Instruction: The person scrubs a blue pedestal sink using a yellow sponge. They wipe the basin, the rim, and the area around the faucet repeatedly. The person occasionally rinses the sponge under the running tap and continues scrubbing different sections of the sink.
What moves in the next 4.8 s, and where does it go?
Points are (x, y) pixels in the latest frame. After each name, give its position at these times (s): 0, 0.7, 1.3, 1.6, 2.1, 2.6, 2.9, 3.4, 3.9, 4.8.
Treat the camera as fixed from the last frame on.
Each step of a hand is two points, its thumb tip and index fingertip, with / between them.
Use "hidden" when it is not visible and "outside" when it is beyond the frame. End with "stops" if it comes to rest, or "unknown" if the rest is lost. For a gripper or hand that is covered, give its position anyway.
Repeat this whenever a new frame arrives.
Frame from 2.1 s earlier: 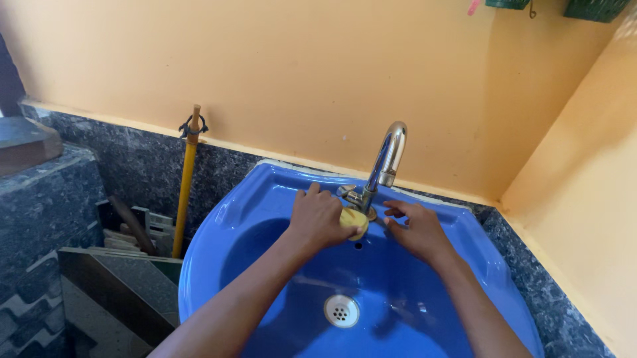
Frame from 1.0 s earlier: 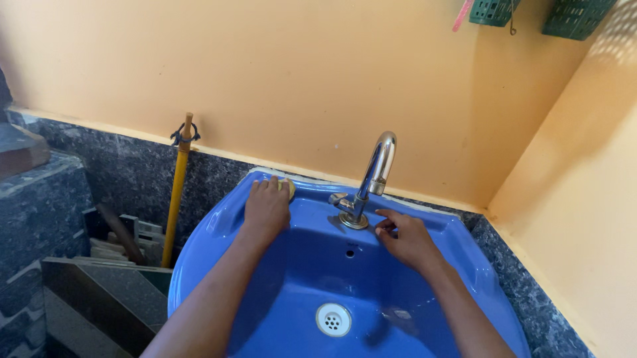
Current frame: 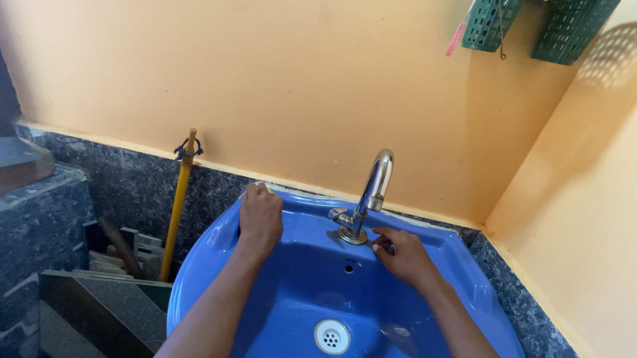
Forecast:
yellow sponge: (263, 187) (257, 189) (229, 232) (231, 259) (228, 264) (203, 285) (203, 336) outside outside (390, 248)
left hand: (270, 211)/(268, 202) (258, 204)/(255, 201) (232, 245)/(223, 241) (234, 274)/(226, 269) (227, 278)/(221, 259) (183, 262)/(175, 241) (209, 273)/(216, 244) (238, 274)/(228, 246) (242, 299)/(263, 250) (285, 229)/(277, 220)
right hand: (376, 247)/(375, 230) (375, 248)/(375, 231) (379, 278)/(380, 261) (353, 301)/(351, 285) (261, 292)/(265, 267) (188, 290)/(212, 267) outside/(214, 320) outside outside (385, 251)/(401, 233)

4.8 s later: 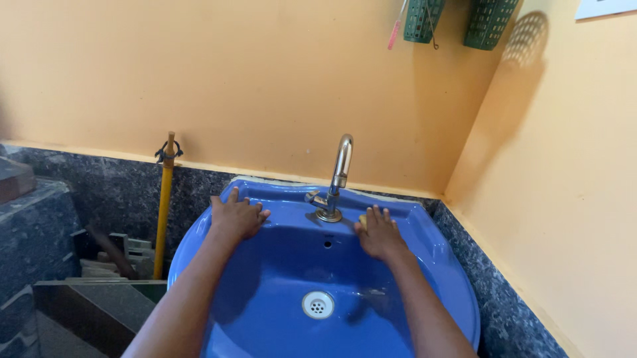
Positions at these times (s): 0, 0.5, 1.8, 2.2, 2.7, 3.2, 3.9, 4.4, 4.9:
yellow sponge: (363, 221) (371, 213) (351, 222) (356, 213) (352, 220) (364, 220) (339, 220) (325, 224) (329, 222)
left hand: (266, 212)/(259, 206) (266, 209)/(254, 211) (279, 213)/(264, 203) (279, 213)/(266, 191) (279, 213)/(265, 194) (280, 214)/(268, 194) (280, 215)/(269, 196) (288, 213)/(276, 213) (323, 248)/(324, 234)
right hand: (359, 223)/(373, 207) (362, 217)/(377, 213) (351, 229)/(356, 216) (354, 219)/(358, 212) (348, 226)/(355, 218) (361, 227)/(376, 217) (348, 234)/(346, 220) (335, 239)/(336, 220) (365, 215)/(368, 207)

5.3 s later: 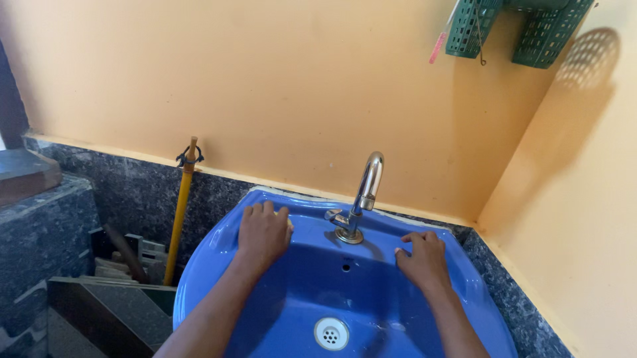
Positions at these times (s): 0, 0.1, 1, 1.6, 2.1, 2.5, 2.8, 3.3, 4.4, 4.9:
yellow sponge: (290, 226) (315, 235) (255, 188) (314, 212) (316, 217) (283, 214) (250, 212) (239, 248) (228, 277) (248, 304)
left hand: (293, 227)/(284, 219) (309, 237)/(305, 227) (263, 209)/(251, 194) (309, 233)/(315, 217) (306, 231)/(311, 224) (269, 233)/(267, 229) (258, 235)/(259, 206) (239, 266)/(234, 241) (224, 292)/(223, 260) (230, 316)/(231, 276)
right hand: (397, 250)/(405, 238) (391, 252)/(400, 240) (390, 248)/(396, 242) (388, 253)/(396, 239) (390, 254)/(400, 236) (397, 255)/(408, 239) (410, 270)/(431, 244) (411, 292)/(430, 262) (393, 344)/(415, 288) (395, 345)/(415, 293)

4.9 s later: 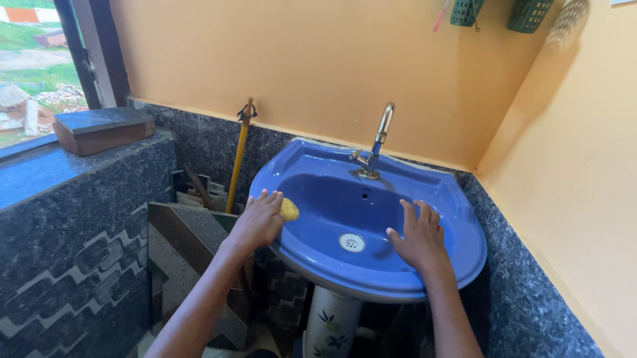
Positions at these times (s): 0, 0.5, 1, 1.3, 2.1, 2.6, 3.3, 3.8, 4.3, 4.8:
yellow sponge: (288, 209) (296, 220) (275, 224) (305, 244) (443, 259) (464, 238) (443, 192) (402, 185) (412, 185) (405, 182)
left hand: (277, 214)/(276, 191) (290, 226)/(286, 198) (268, 207)/(279, 185) (264, 209)/(278, 193) (292, 210)/(298, 187) (296, 211)/(298, 177) (320, 171)/(308, 163) (321, 169)/(307, 173) (321, 170)/(309, 173) (321, 166)/(319, 145)
right hand: (389, 234)/(406, 202) (388, 229)/(404, 205) (283, 213)/(292, 206) (304, 244)/(322, 238) (453, 260)/(446, 247) (469, 236)/(483, 224) (438, 191)/(463, 181) (402, 181)/(413, 176) (406, 188)/(417, 182) (398, 184)/(405, 178)

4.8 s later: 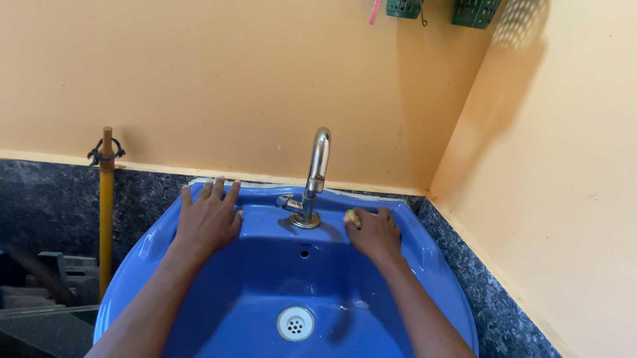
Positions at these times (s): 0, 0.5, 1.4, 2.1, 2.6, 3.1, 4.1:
yellow sponge: (352, 218) (379, 202) (339, 209) (413, 261) (418, 303) outside outside
left hand: (238, 215)/(232, 183) (241, 213)/(226, 191) (240, 216)/(229, 194) (212, 259)/(218, 225) (207, 280)/(202, 249) (211, 273)/(184, 238) (206, 273)/(176, 241)
right hand: (344, 223)/(352, 211) (368, 214)/(375, 202) (341, 222)/(341, 210) (422, 275)/(412, 256) (436, 314)/(422, 294) outside outside

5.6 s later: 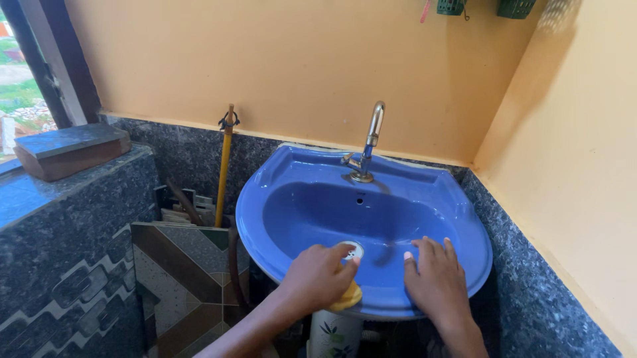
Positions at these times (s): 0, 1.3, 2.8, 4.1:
yellow sponge: (345, 296) (278, 223) (287, 155) (321, 178)
left hand: (351, 258)/(343, 254) (286, 220)/(274, 219) (290, 157)/(276, 158) (326, 180)/(315, 164)
right hand: (409, 256)/(420, 242) (369, 255)/(374, 220) (383, 182)/(393, 162) (397, 181)/(408, 170)

